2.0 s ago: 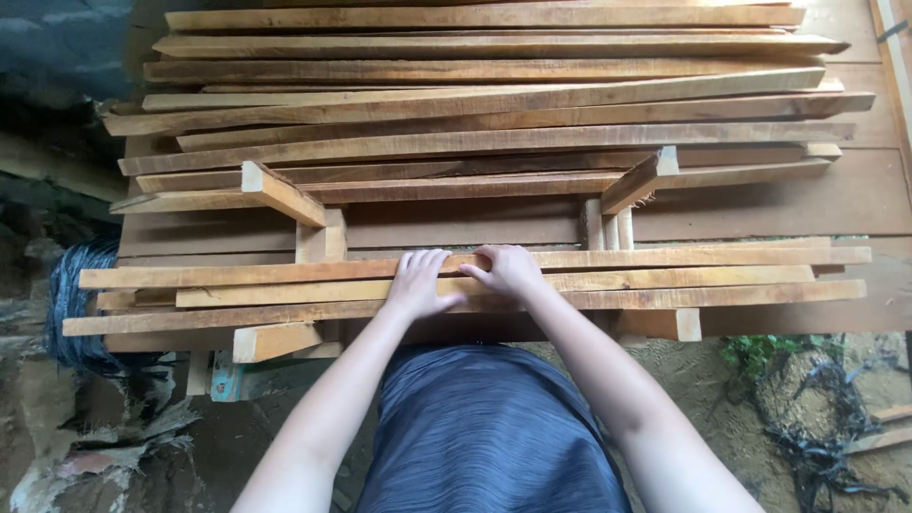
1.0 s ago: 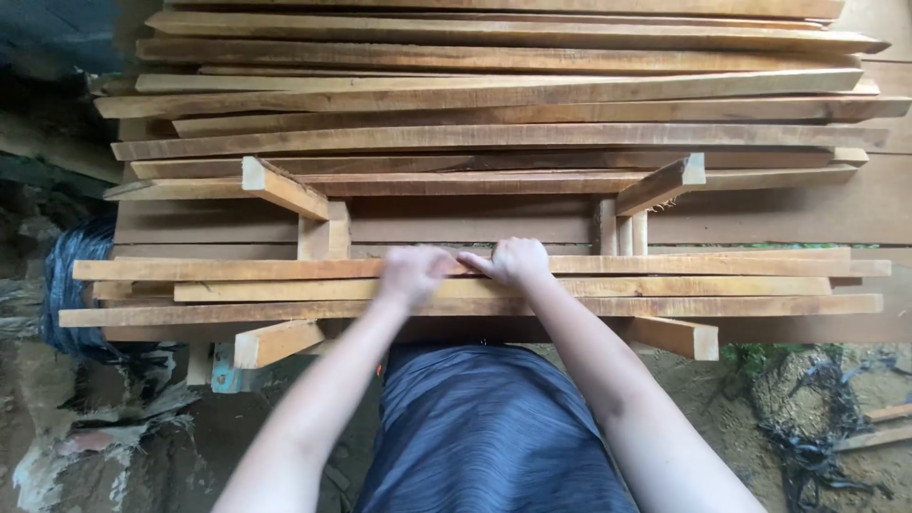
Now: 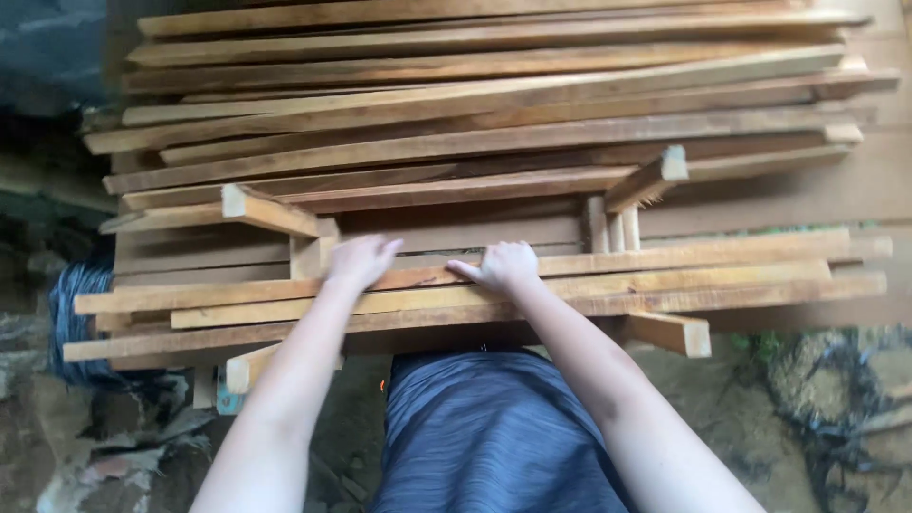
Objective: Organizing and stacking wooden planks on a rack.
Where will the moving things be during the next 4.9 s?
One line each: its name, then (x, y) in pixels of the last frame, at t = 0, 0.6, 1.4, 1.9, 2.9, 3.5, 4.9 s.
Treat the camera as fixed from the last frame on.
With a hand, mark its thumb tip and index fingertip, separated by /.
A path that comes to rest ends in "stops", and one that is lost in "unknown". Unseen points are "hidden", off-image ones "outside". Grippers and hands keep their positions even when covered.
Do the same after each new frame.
long reddish-tan wooden plank: (463, 274) (478, 278) (487, 267) (456, 275) (454, 274) (470, 269) (458, 227)
shorter yellow wooden plank: (502, 292) (502, 292) (502, 292) (502, 292) (502, 292) (506, 290) (488, 247)
long thin brown wooden slat: (473, 313) (473, 313) (473, 313) (473, 313) (465, 313) (481, 311) (461, 267)
left hand: (394, 245)/(385, 251) (636, 268)/(589, 269) (541, 241)/(540, 230) (451, 330)/(443, 260) (458, 329)/(439, 281) (370, 292)/(384, 299) (447, 286)/(404, 228)
right hand: (447, 267)/(493, 269) (547, 253)/(569, 267) (501, 255)/(513, 263) (446, 285)/(494, 270) (537, 309)/(529, 316) (587, 275)/(575, 292) (486, 269)/(525, 218)

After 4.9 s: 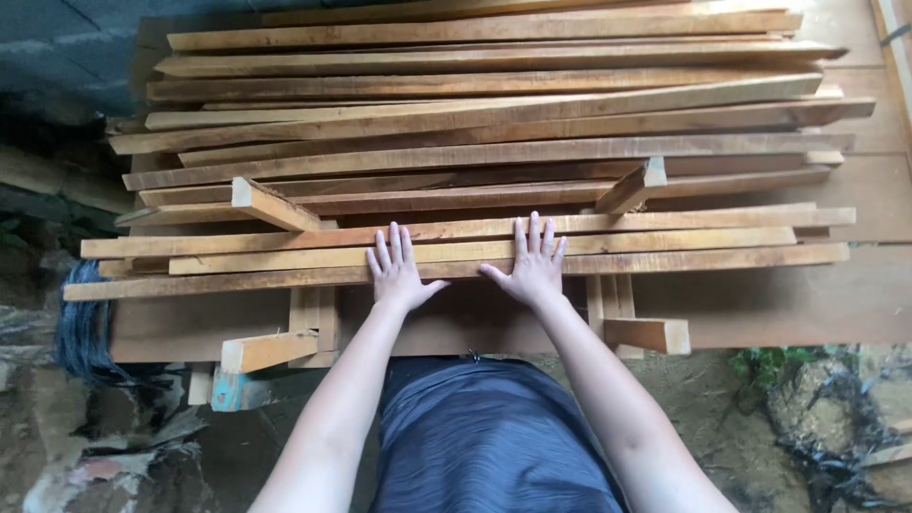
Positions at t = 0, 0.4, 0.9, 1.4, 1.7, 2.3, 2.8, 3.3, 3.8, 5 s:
left hand: (444, 285)/(405, 229) (445, 283)/(406, 230) (446, 282)/(403, 232) (456, 275)/(410, 224) (551, 269)/(498, 219) (611, 282)/(570, 224) (590, 285)/(563, 226) (590, 285)/(565, 226) (597, 275)/(554, 251) (735, 280)/(739, 217)
right hand: (481, 268)/(519, 222) (480, 267)/(520, 221) (477, 268)/(517, 223) (530, 217)/(557, 187) (677, 265)/(696, 230) (688, 264)/(713, 228) (689, 264)/(716, 229) (693, 265)/(719, 231) (759, 276)/(766, 247) (848, 219)/(824, 227)

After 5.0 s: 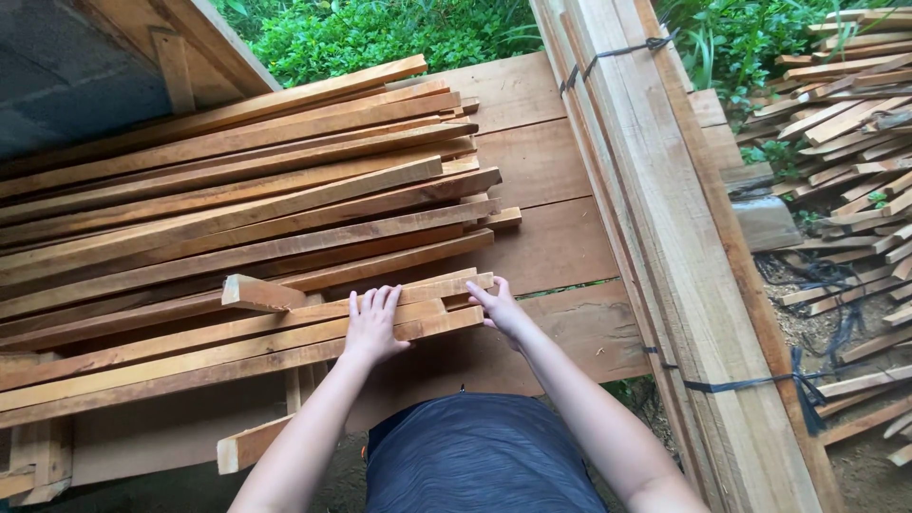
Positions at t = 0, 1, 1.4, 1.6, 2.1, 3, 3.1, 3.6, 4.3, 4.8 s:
left hand: (405, 347)/(397, 287) (384, 353)/(376, 285) (383, 354)/(377, 287) (372, 356)/(372, 289) (337, 364)/(331, 296) (334, 362)/(325, 296) (334, 361)/(325, 295) (338, 360)/(327, 294) (454, 340)/(446, 286) (448, 335)/(451, 283)
right hand: (468, 280)/(494, 279) (469, 278)/(489, 280) (456, 268)/(477, 278) (446, 273)/(476, 280) (409, 302)/(439, 289) (458, 283)/(461, 288) (458, 282)/(460, 288) (452, 295)/(457, 296) (464, 271)/(462, 279) (456, 319)/(459, 322)

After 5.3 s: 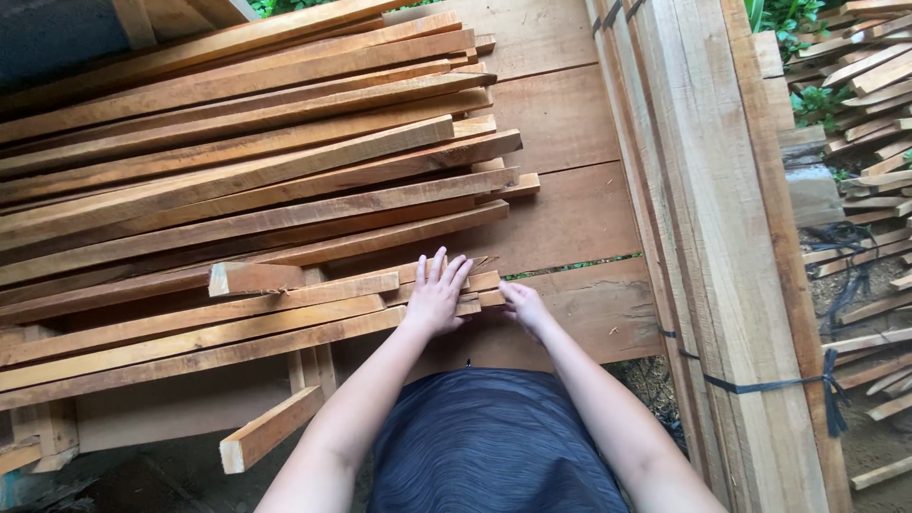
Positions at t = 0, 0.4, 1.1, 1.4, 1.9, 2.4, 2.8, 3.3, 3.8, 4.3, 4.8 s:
long reddish-tan wooden plank: (135, 331) (135, 331) (135, 331) (135, 331) (135, 331) (135, 331) (135, 331) (135, 331) (157, 320) stops
shorter yellow wooden plank: (157, 349) (157, 349) (157, 349) (157, 349) (157, 349) (157, 349) (157, 349) (157, 349) (184, 335) stops
left hand: (464, 321)/(466, 262) (466, 323)/(469, 265) (458, 291)/(439, 255) (466, 289)/(445, 248) (450, 320)/(436, 248) (455, 319)/(445, 254) (489, 316)/(480, 252) (511, 308)/(497, 243) (461, 300)/(441, 238) (455, 301)/(441, 248) (451, 293)/(439, 249)
right hand: (497, 282)/(496, 283) (493, 249)/(483, 269) (487, 243)/(475, 255) (486, 244)/(473, 257) (488, 241)/(473, 255) (500, 230)/(474, 252) (498, 222)/(476, 249) (491, 227)/(491, 242) (482, 216)/(478, 231) (474, 235)/(467, 238) (485, 228)/(487, 230)

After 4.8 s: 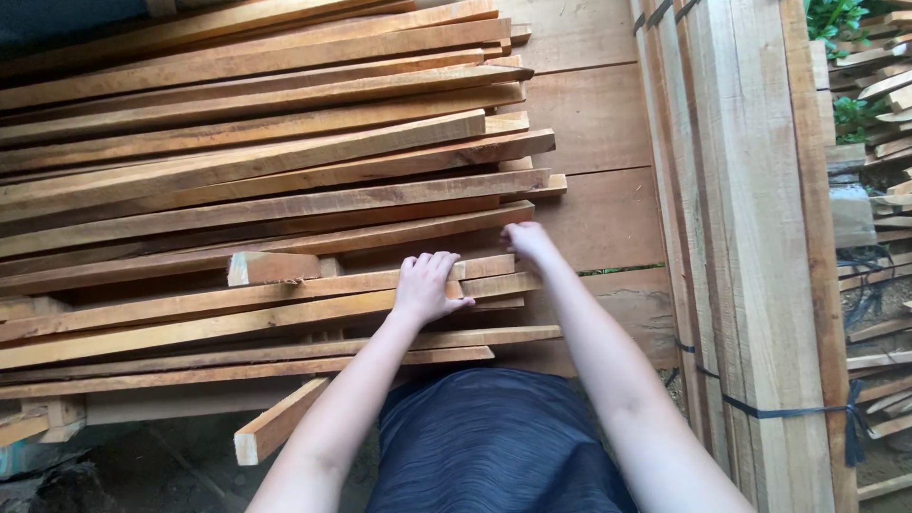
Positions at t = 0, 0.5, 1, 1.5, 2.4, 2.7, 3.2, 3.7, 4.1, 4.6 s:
long reddish-tan wooden plank: (160, 309) (160, 314) (161, 318) (167, 314) (166, 320) (161, 328) (180, 323) (196, 311) (195, 318) (193, 318)
shorter yellow wooden plank: (185, 326) (183, 333) (187, 335) (188, 336) (188, 336) (188, 336) (188, 336) (188, 336) (188, 336) (202, 344)
left hand: (467, 302)/(457, 256) (468, 304)/(458, 259) (473, 282)/(463, 263) (484, 278)/(475, 260) (478, 310)/(463, 258) (457, 297)/(448, 261) (492, 284)/(484, 264) (498, 282)/(490, 261) (431, 296)/(422, 283) (460, 315)/(456, 294)
right hand: (504, 233)/(505, 235) (525, 221)/(506, 236) (515, 235)/(493, 245) (513, 236)/(485, 249) (514, 242)/(494, 253) (512, 237)/(494, 250) (523, 233)/(496, 249) (519, 240)/(500, 252) stops

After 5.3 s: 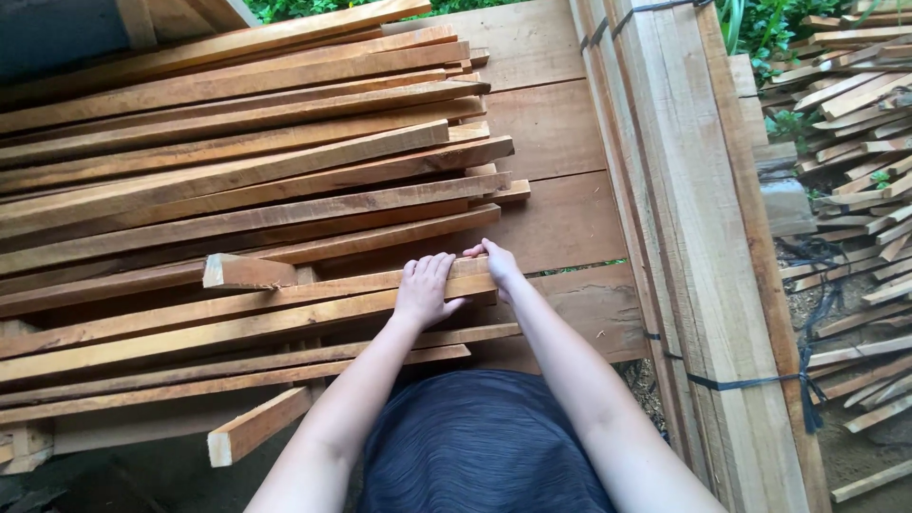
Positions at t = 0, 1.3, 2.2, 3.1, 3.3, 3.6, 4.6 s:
long reddish-tan wooden plank: (178, 313) (76, 336) (76, 336) (73, 328) (74, 332) (50, 343) (50, 343)
shorter yellow wooden plank: (207, 331) (137, 350) (137, 350) (168, 331) (178, 332) (192, 332) (192, 332)
long thin brown wooden slat: (164, 390) (164, 390) (164, 390) (164, 390) (164, 390) (164, 390) (138, 378)
thin tapered wooden slat: (239, 365) (239, 365) (239, 365) (239, 365) (239, 365) (239, 365) (211, 355)
left hand: (460, 304)/(452, 254) (216, 364)/(193, 315) (143, 364)/(102, 320) (83, 360)/(59, 316) (76, 364)/(59, 316) (42, 385)/(7, 346) (57, 419)/(56, 388)
right hand: (485, 239)/(469, 256) (304, 335)/(304, 283) (193, 343)/(214, 325) (118, 359)/(109, 307) (123, 359)/(112, 305) (99, 396)/(82, 355) (120, 409)/(107, 379)

